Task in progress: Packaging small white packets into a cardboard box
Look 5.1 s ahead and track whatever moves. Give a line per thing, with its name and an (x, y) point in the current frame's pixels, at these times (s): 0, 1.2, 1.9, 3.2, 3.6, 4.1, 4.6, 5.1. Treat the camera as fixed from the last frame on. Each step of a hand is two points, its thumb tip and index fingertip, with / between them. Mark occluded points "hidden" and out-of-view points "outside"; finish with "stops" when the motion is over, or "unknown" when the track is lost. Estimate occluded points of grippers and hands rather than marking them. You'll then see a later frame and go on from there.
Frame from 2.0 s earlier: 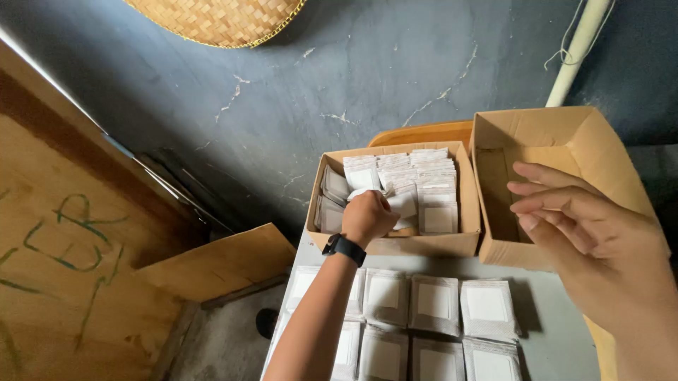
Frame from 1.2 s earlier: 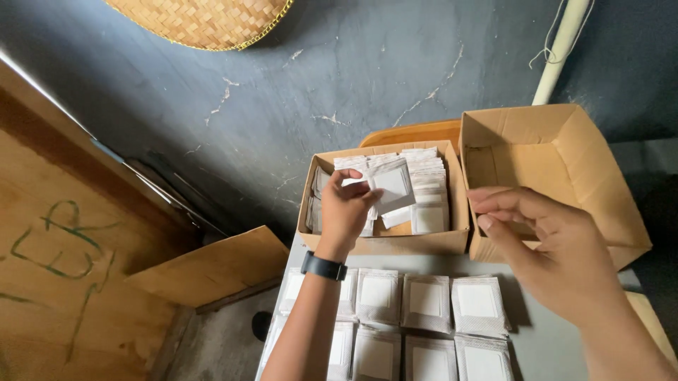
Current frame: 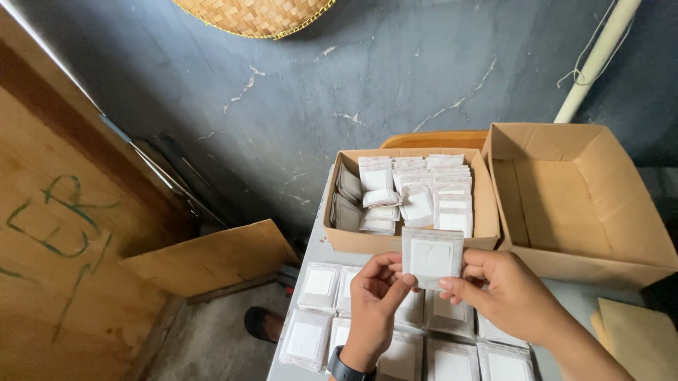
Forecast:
small white packet: (432, 257) (439, 260) (437, 278) (437, 274) (440, 265) (443, 261) (435, 270) (429, 274)
left hand: (412, 276)/(407, 261) (414, 281)/(413, 270) (411, 280)/(410, 273) (411, 275)/(409, 271) (410, 275)/(409, 275) (409, 278)/(410, 274) (404, 277)/(409, 279) (395, 272)/(401, 277)
right hand: (442, 283)/(437, 286) (443, 285)/(439, 290) (454, 268)/(463, 284) (444, 283)/(456, 315) (449, 273)/(462, 305) (451, 271)/(457, 299) (440, 286)/(446, 310) (437, 300)/(443, 317)

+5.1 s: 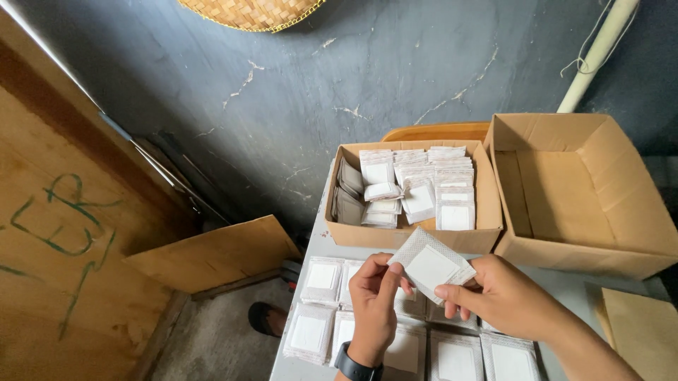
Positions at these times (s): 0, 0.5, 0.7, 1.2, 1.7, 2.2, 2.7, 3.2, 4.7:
small white packet: (431, 266) (427, 270) (429, 273) (435, 256) (436, 253) (428, 270) (433, 261) (448, 264) (439, 258)
left hand: (397, 264)/(403, 269) (392, 261)/(399, 271) (395, 262)/(402, 275) (413, 270)/(414, 278) (421, 280)/(422, 290) (405, 288)/(402, 299) (395, 262)/(401, 277) (430, 277)/(425, 279) (424, 275)/(426, 273)
right hand: (439, 291)/(446, 308) (435, 292)/(442, 307) (433, 288)/(434, 301) (438, 268)/(434, 285) (439, 263)/(435, 279) (449, 260)/(434, 243) (446, 259)/(453, 275) (456, 251)/(442, 243) (448, 278)/(448, 290)

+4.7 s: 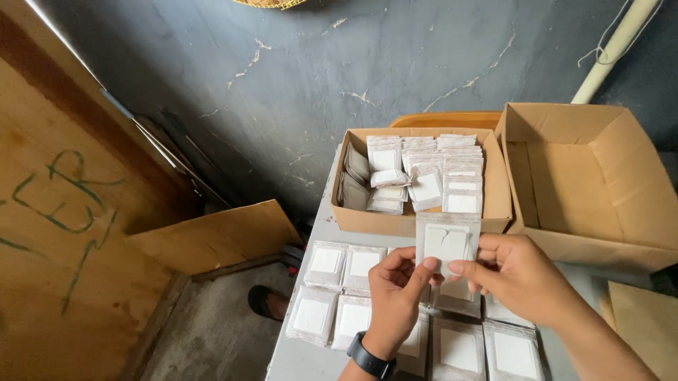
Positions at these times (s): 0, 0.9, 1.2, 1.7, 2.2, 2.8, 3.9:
small white packet: (447, 244) (453, 247) (450, 252) (445, 266) (441, 281) (434, 276) (396, 275)
left hand: (432, 261)/(433, 259) (435, 265)/(430, 276) (421, 261)/(421, 266) (419, 264)/(416, 270) (421, 264)/(412, 274) (409, 256)/(410, 263) (396, 300)/(390, 288)
right hand: (455, 265)/(454, 277) (452, 277)/(458, 290) (452, 284)/(460, 298) (444, 284)/(435, 272) (447, 264)/(443, 274) (462, 249)/(455, 267) (409, 302)/(415, 318)

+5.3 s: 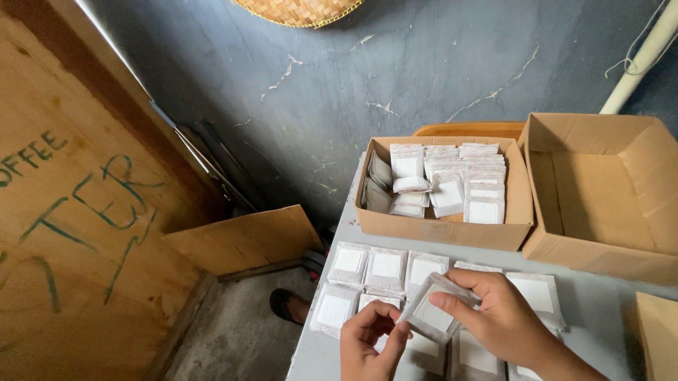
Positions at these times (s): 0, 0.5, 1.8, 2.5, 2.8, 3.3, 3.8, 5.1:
small white packet: (438, 308) (430, 314) (435, 302) (369, 314) (370, 318) (371, 319) (370, 314) (383, 319)
left hand: (407, 320)/(402, 325) (394, 313)/(393, 320) (411, 358)/(412, 365) (346, 335)/(332, 316) (343, 338)/(332, 319) (345, 340)/(331, 318) (342, 335)/(332, 319) (340, 335)/(323, 313)
right hand: (432, 295)/(424, 299) (428, 305)/(423, 308) (425, 300)/(427, 296) (369, 324)/(368, 318) (368, 336)/(365, 330) (355, 342)/(368, 339) (367, 336)/(371, 347) (408, 291)/(380, 280)

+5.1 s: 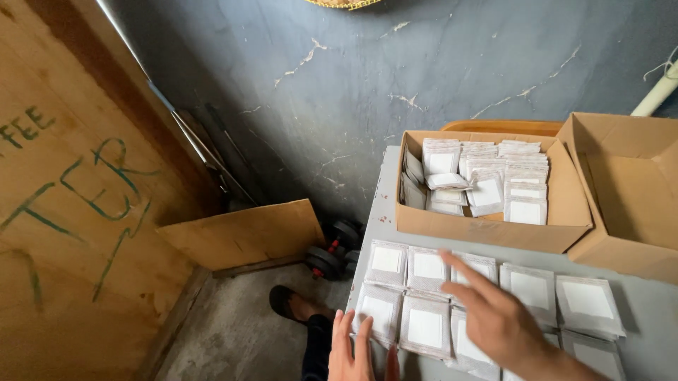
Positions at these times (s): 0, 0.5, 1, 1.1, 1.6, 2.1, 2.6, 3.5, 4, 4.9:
small white packet: (446, 180) (448, 179) (449, 180) (448, 182) (447, 182) (456, 150) (518, 261) (564, 303) (553, 324) (542, 340)
left hand: (391, 342)/(371, 319) (394, 338)/(371, 319) (396, 337)/(373, 321) (394, 336)/(374, 321) (397, 337)/(377, 321) (393, 336)/(375, 320) (391, 338)/(378, 329) (579, 303)/(575, 299) (560, 294)/(557, 301) (567, 303)/(563, 316)
right hand: (476, 297)/(446, 285) (468, 177)/(461, 180) (456, 179)/(457, 184) (444, 193)/(450, 181) (452, 183)/(447, 186) (475, 138)/(473, 136) (547, 243)/(538, 244) (566, 326)/(547, 306) (558, 346)/(540, 324) (556, 361)/(542, 355)

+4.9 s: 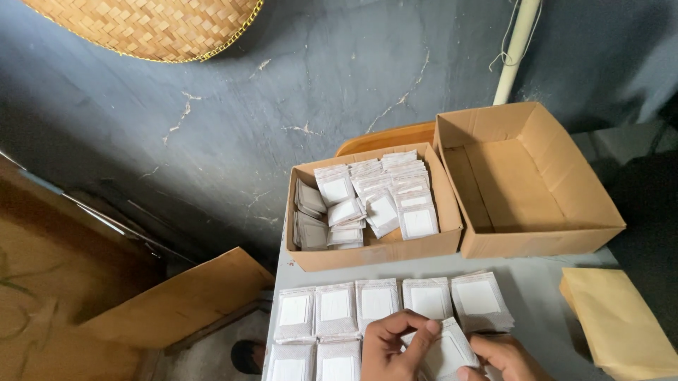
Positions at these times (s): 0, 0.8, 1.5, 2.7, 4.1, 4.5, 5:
small white packet: (443, 353) (479, 343) (466, 332) (449, 333) (407, 299) (446, 328) (451, 316)
left hand: (439, 321)/(438, 336) (445, 346)/(451, 333) (435, 337)/(440, 327) (418, 347)/(423, 336) (388, 325)/(379, 301) (422, 352)/(416, 327) (396, 336)/(391, 314)
right hand: (460, 370)/(452, 364) (484, 347)/(466, 326) (483, 344)/(486, 317) (443, 346)/(439, 329) (466, 329)/(456, 315) (452, 348)/(448, 335) (455, 340)/(458, 345)

